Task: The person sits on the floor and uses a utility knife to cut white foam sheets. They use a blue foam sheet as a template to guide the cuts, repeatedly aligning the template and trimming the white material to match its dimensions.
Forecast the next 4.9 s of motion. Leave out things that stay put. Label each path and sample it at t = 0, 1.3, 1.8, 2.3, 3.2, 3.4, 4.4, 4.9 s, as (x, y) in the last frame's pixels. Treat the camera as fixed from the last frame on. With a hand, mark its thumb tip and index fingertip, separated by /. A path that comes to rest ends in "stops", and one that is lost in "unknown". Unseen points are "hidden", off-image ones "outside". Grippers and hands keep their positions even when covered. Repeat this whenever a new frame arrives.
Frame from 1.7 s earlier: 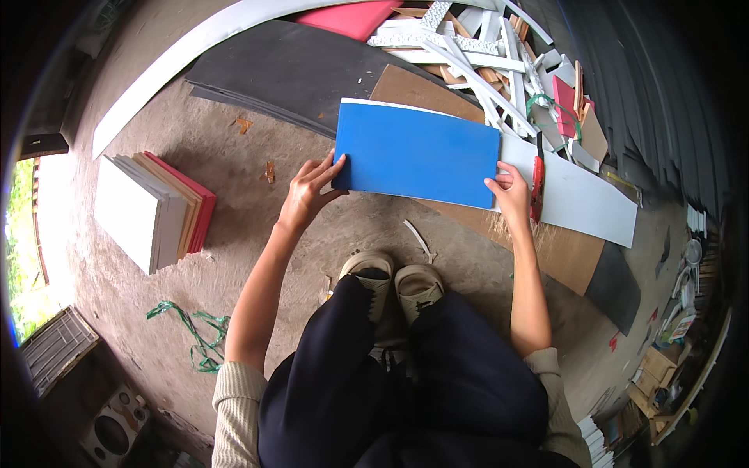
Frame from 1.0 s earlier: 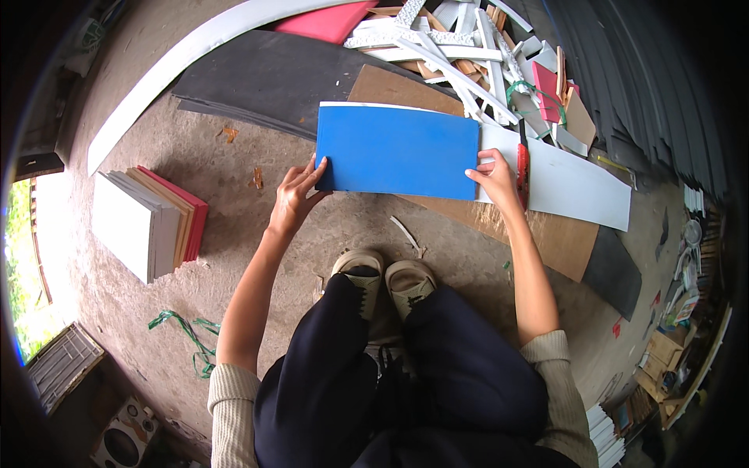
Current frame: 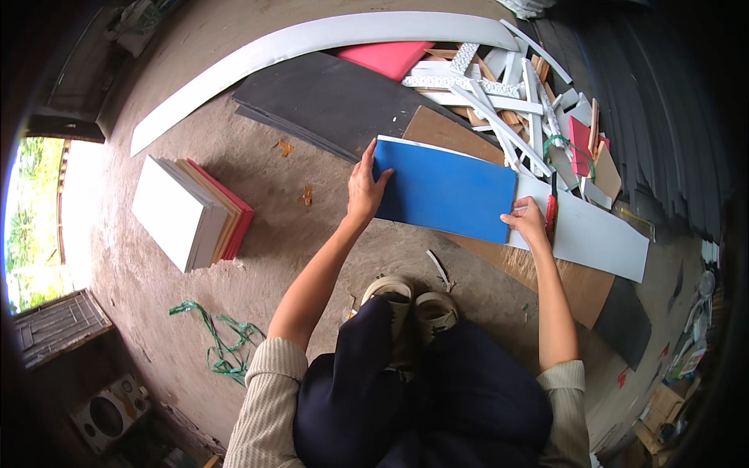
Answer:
blue foam template: (445, 190) (430, 189) (433, 191) (432, 186) (434, 190) (429, 188) (387, 115) (379, 83)
red utility knife: (551, 208) (525, 196) (520, 184) (505, 261) (520, 182) (507, 269) (525, 208) (524, 206)
left hand: (392, 171)/(374, 139) (475, 241)/(496, 196) (475, 242)/(498, 197) (479, 238)/(499, 195) (480, 243)/(497, 197) (479, 242)/(496, 196) (426, 173)/(453, 151) (430, 136)/(448, 116)
right hand: (501, 218)/(515, 206) (515, 203)/(520, 200) (503, 194)/(512, 193) (488, 269)/(494, 268) (505, 191)/(511, 190) (498, 214)/(504, 215) (514, 209)/(518, 206) (512, 212)/(516, 212)

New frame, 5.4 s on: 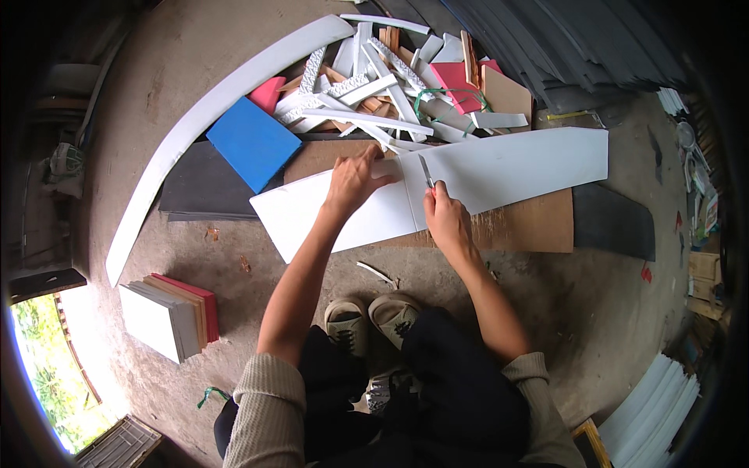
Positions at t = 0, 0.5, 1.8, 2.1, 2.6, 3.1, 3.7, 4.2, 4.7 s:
blue foam template: (253, 143) (253, 143) (253, 143) (253, 143) (253, 143) (253, 143) (253, 143) (253, 143) (230, 159)
red utility knife: (431, 185) (444, 191) (443, 256) (437, 261) (462, 250) (457, 222) (454, 227) (381, 203) (371, 181)
long white foam sheet: (451, 181) (458, 168) (452, 163) (451, 164) (518, 120) stops
white foam rectangle: hidden hidden hidden hidden (314, 196) (335, 230) (354, 195) (344, 200) (337, 211)
left hand: (394, 181)/(379, 158) (414, 182)/(407, 168) (428, 179)/(417, 163) (428, 171)/(418, 163) (408, 173)/(404, 160) (299, 129)/(259, 99) (332, 217)/(310, 187) (277, 197)/(260, 198) (243, 202)/(228, 193)
right hand: (427, 193)/(434, 195) (438, 195)/(446, 198) (418, 190)/(424, 185) (412, 207)/(421, 207) (446, 189)/(450, 195) (422, 160)/(448, 159) (443, 197)/(452, 197) (370, 201)/(376, 198) (369, 195)/(377, 187)

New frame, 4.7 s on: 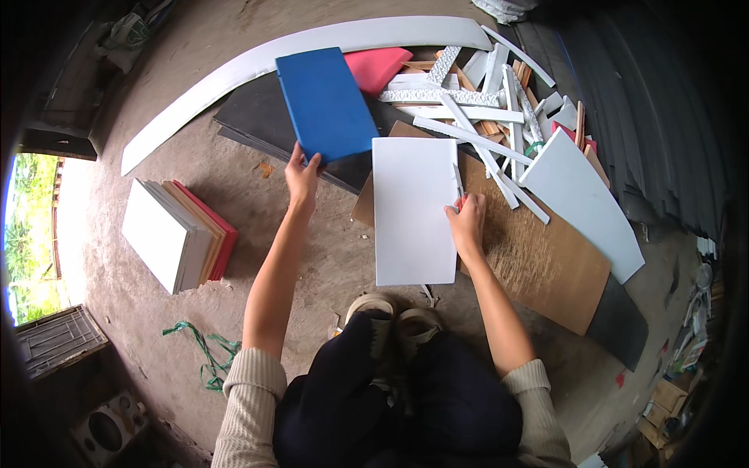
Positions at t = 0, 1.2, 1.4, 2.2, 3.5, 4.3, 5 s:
blue foam template: (326, 104) (392, 189) (392, 190) (397, 193) (397, 192) (403, 191) (396, 191)
red utility knife: (460, 199) (484, 196) (482, 197) (481, 213) stops
white foam rectangle: (414, 211) (440, 192) (440, 192) (363, 171) (358, 243) (352, 182) (352, 182)
left hand: (317, 154)/(303, 137) (361, 251)/(350, 223) (355, 240)/(347, 220) (366, 215)/(361, 191) (365, 216)/(362, 177) (379, 163)/(366, 143) (378, 236)/(382, 181)
right hand: (448, 209)/(459, 206) (481, 204)/(499, 193) (475, 201)/(490, 186) (442, 219)/(448, 202) (439, 217)/(447, 199) (438, 219)/(448, 198) (429, 221)/(439, 200)

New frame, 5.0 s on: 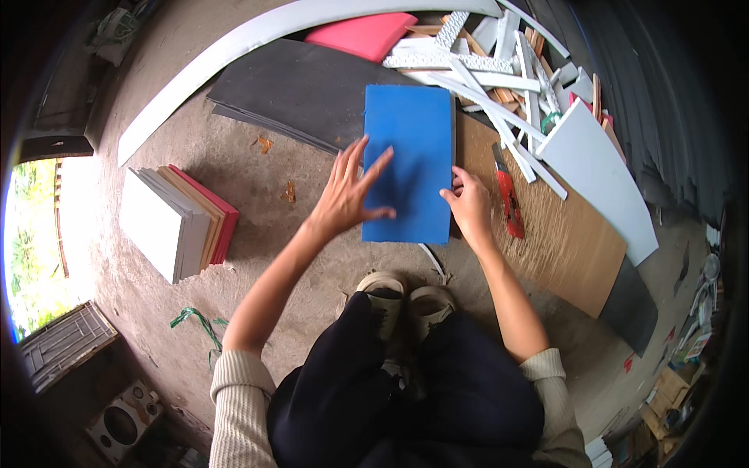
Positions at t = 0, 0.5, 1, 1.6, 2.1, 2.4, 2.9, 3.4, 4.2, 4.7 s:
left hand: (390, 210)/(394, 151) (374, 243)/(385, 203) (383, 238)/(371, 195) (378, 233)/(375, 208) (380, 243)/(375, 206) (380, 241)/(375, 205) (385, 239)/(374, 203) (384, 235)/(374, 204) (387, 125)/(370, 109) (381, 125)/(390, 86)
right hand: (444, 194)/(454, 171) (443, 193)/(455, 170) (447, 188)/(458, 166) (456, 185)/(465, 160) (457, 185)/(466, 160) (457, 184)/(465, 159) (457, 186)/(465, 160) (457, 186)/(465, 159) (454, 186)/(463, 160) (450, 189)/(458, 162)

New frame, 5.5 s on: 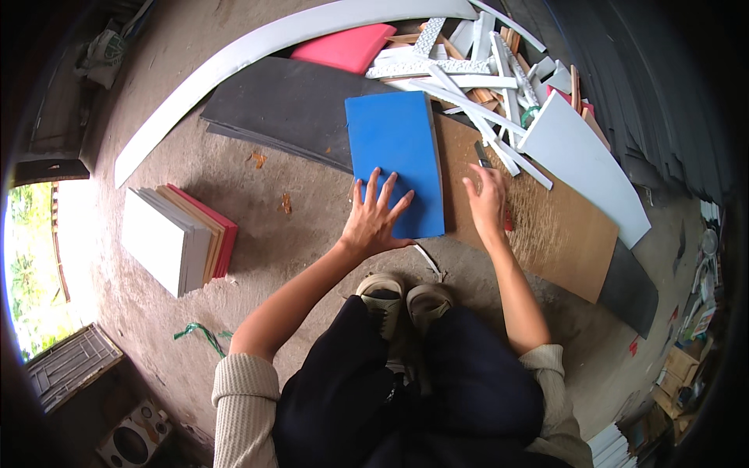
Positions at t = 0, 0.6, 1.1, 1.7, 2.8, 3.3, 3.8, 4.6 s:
red utility knife: (495, 185) (452, 133) (445, 149) (454, 247) (460, 255) (472, 267) (447, 148) (480, 228)
left hand: (409, 242)/(414, 188) (409, 201)/(397, 131) (416, 202)/(407, 132) (414, 196)/(402, 127) stops
right hand: (466, 182)/(475, 164) (446, 144)/(455, 140) (431, 112)/(439, 114) (447, 256)/(455, 252) (447, 228)/(454, 226) (459, 237)/(464, 235) (432, 113)/(438, 113) (467, 216)/(475, 220)

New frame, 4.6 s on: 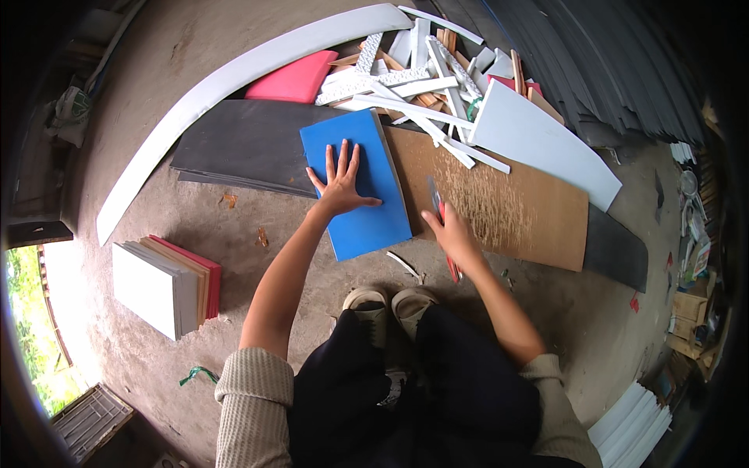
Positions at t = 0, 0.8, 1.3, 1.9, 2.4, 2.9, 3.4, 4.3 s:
blue foam template: (357, 184) (353, 182) (294, 215) stops
red utility knife: (444, 225) (414, 178) (487, 169) (500, 161) (495, 157) (492, 176) (493, 232) (478, 241)
white foam rectangle: hidden (381, 141) (399, 149) (404, 177) (407, 170) (407, 175) (406, 181) (399, 175)
left hand: (380, 208)/(359, 146) (383, 162)/(347, 139) (342, 76)/(314, 46) (437, 134)/(435, 104) (459, 124)/(455, 103) (454, 122)/(449, 102) (456, 134)/(458, 111) (477, 143)/(460, 127)
right hand: (432, 217)/(441, 219) (398, 174)/(405, 169) (463, 167)/(477, 158) (496, 160)/(503, 153) (489, 153)/(494, 152) (482, 159)/(487, 150) (477, 163)/(480, 164) (460, 188)/(461, 185)

